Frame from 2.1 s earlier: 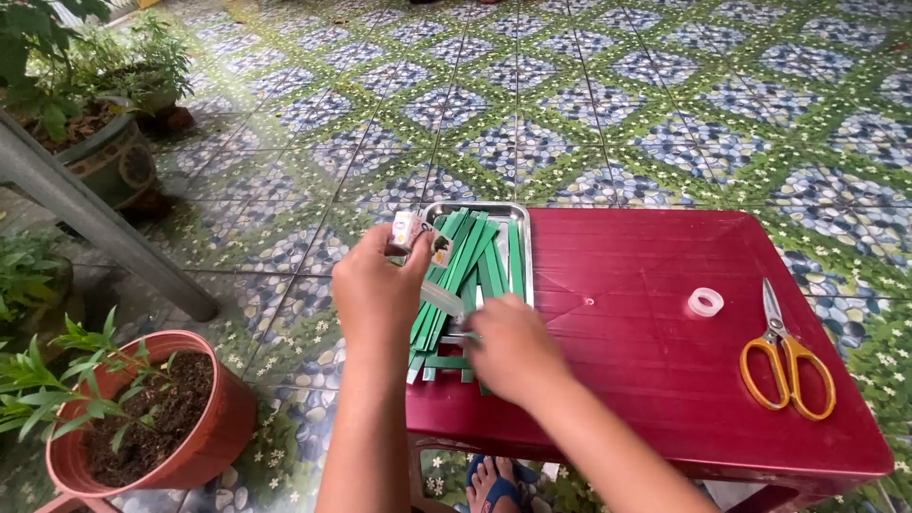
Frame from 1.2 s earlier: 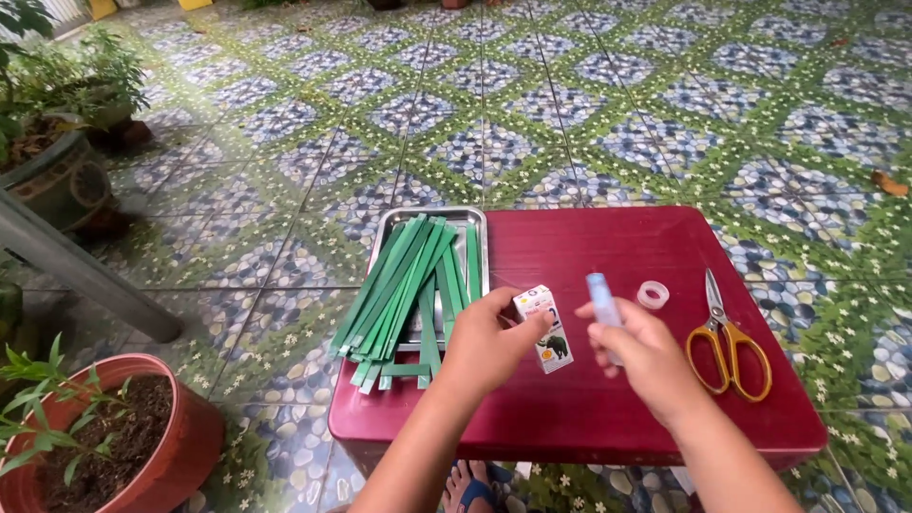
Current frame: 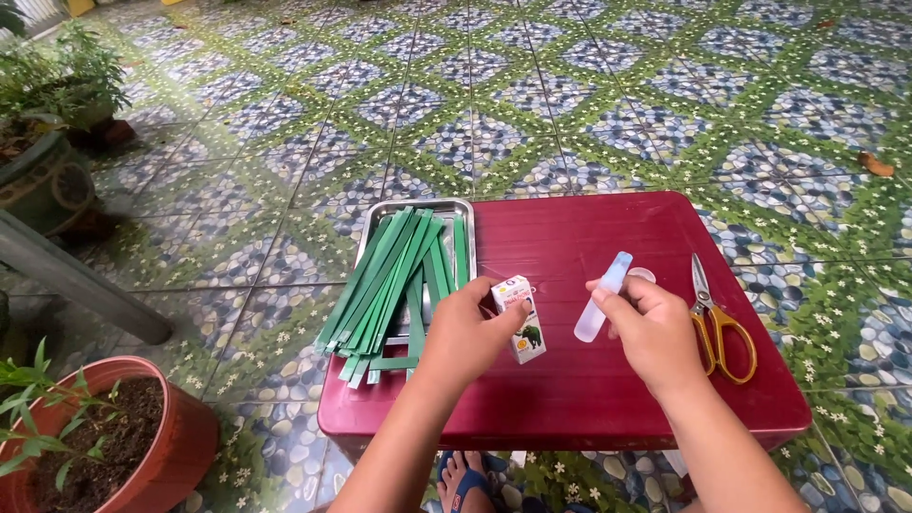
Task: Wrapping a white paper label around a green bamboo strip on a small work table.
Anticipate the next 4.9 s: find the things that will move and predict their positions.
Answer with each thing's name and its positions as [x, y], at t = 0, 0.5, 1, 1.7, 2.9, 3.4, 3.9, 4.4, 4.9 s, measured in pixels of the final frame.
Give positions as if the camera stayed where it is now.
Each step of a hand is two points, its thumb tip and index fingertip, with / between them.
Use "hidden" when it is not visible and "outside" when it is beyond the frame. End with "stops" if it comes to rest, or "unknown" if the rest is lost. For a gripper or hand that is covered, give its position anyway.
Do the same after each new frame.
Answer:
small white 502 glue box: [520, 319] [462, 285] [413, 268] [538, 327] [482, 194] stops
translucent glue bottle with blue cap: [603, 296] [599, 296] [590, 299] [585, 319] [488, 170] [490, 170] [490, 176] [503, 168] [476, 204]
left hand: [525, 313]/[511, 300] [459, 271]/[447, 265] [418, 259]/[405, 256] [540, 334]/[533, 303] [488, 299]/[491, 286] [492, 298]/[495, 289] stops
right hand: [595, 291]/[590, 303] [595, 291]/[587, 303] [592, 298]/[589, 297] [561, 331]/[560, 301] [484, 182]/[498, 179] [487, 185]/[509, 163] [487, 191]/[505, 170] [522, 188]/[511, 197] [487, 213]/[494, 217]

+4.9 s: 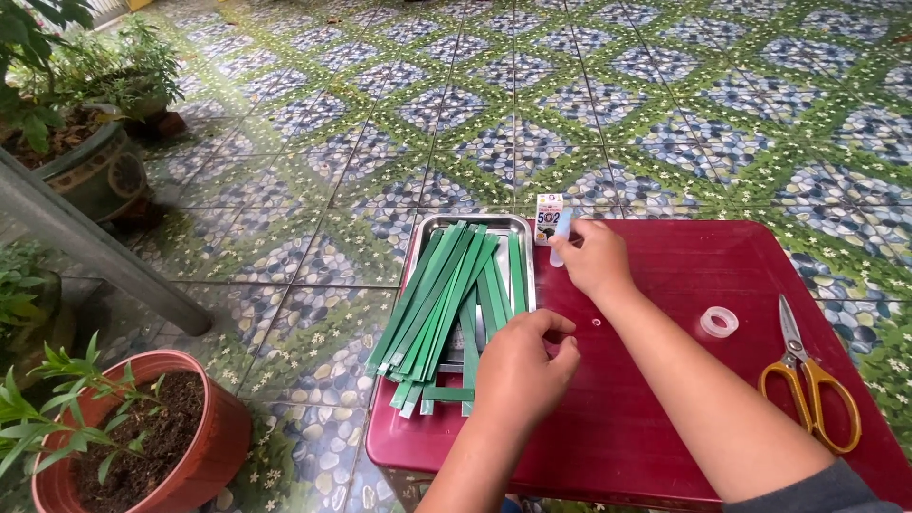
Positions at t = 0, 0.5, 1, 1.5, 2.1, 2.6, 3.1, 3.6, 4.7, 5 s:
small roll of clear tape: [718, 322] [718, 322] [718, 322] [639, 296] [557, 268] [548, 274] stops
yellow-handled scissors: [799, 368] [799, 368] [799, 368] [799, 368] [799, 368] [799, 368] [754, 372] [598, 304] [573, 287] [571, 288]
right hand: [554, 237]/[560, 241] [541, 257]/[552, 254] [538, 262]/[555, 253] [701, 326]/[719, 322] [545, 282]/[561, 255] [647, 304]/[662, 276] [729, 338]/[760, 351] [593, 294]/[605, 291] [590, 295]/[581, 277] [588, 294]/[578, 275]

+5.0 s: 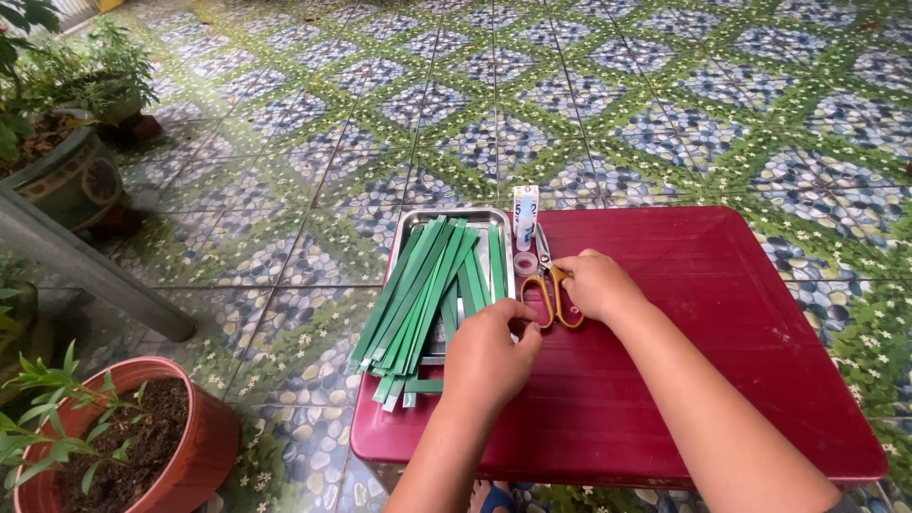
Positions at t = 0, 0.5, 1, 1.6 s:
bunch of green strips: [425, 299] [425, 299] [448, 299] [464, 301]
left hand: [532, 332]/[534, 325] [475, 319]/[475, 309] [417, 327]/[388, 301] [408, 337]/[414, 315]
right hand: [565, 282]/[555, 264] [632, 281]/[626, 245] [712, 336]/[689, 312] [721, 331]/[698, 308]

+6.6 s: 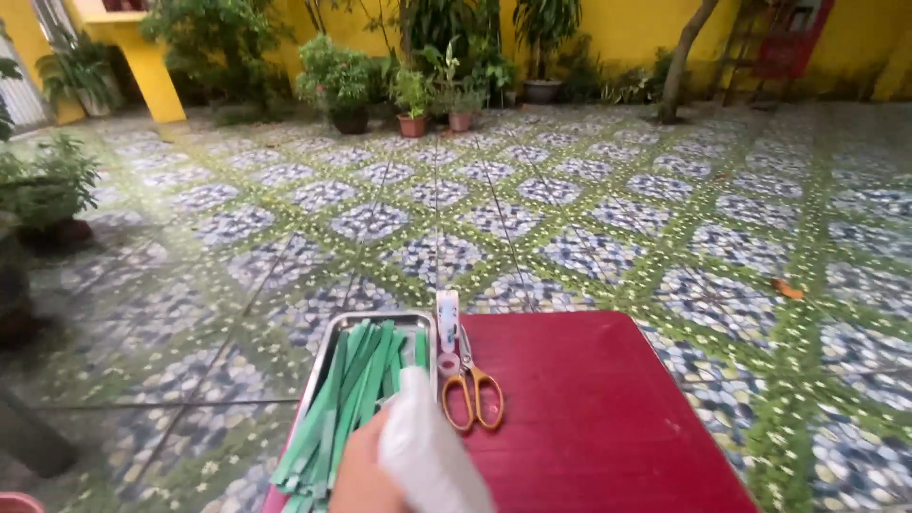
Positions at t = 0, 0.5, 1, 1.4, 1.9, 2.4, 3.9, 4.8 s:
folded wad of white tissue paper: hidden [445, 404] [470, 433] [488, 434] [511, 456] [529, 458] [543, 450] [525, 443]

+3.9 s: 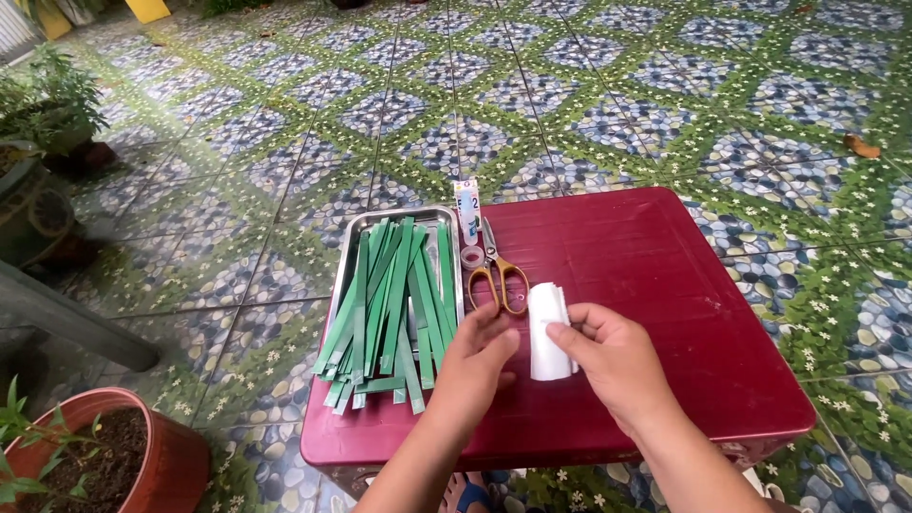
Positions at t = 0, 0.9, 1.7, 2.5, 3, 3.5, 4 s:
folded wad of white tissue paper: [550, 332] [531, 327] [524, 330] [521, 349] [549, 384] [506, 349] [501, 351]
left hand: [510, 332]/[503, 306] [522, 329]/[542, 322] [516, 337]/[520, 315] [508, 349]/[515, 319] [546, 354]/[534, 328] [525, 350]/[540, 355] [501, 338]/[511, 337]
right hand: [548, 329]/[541, 321] [522, 346]/[524, 359] [546, 335]/[544, 348] [592, 323]/[582, 288] [558, 362]/[545, 359] [567, 373]/[555, 352] [644, 332]/[642, 294]

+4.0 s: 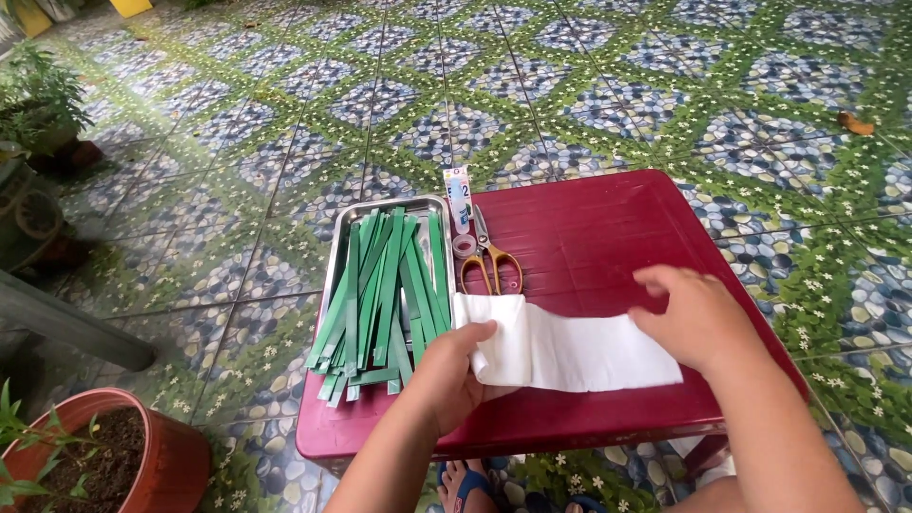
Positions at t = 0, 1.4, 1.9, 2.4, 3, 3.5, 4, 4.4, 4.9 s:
folded wad of white tissue paper: [493, 339] [493, 331] [496, 335] [495, 326] [478, 330] [412, 293] [508, 349] [512, 336] [530, 338]
long strip of white tissue paper: [601, 352] [627, 357] [647, 354] [641, 360] [630, 359] [617, 358] [639, 361] stops
left hand: [493, 327]/[503, 325] [490, 316]/[491, 317] [497, 327]/[500, 324] [487, 316]/[497, 315] [463, 316]/[467, 317] [402, 286]/[405, 294] [500, 341]/[508, 319] [515, 335]/[506, 319] [500, 337]/[521, 317]
right hand: [636, 316]/[635, 278] [619, 333]/[621, 341] [570, 336]/[562, 283] [538, 338]/[537, 281] [530, 352]/[514, 309] [515, 370]/[507, 318] [551, 314]/[531, 280] [536, 328]/[529, 321] [554, 313]/[542, 306]

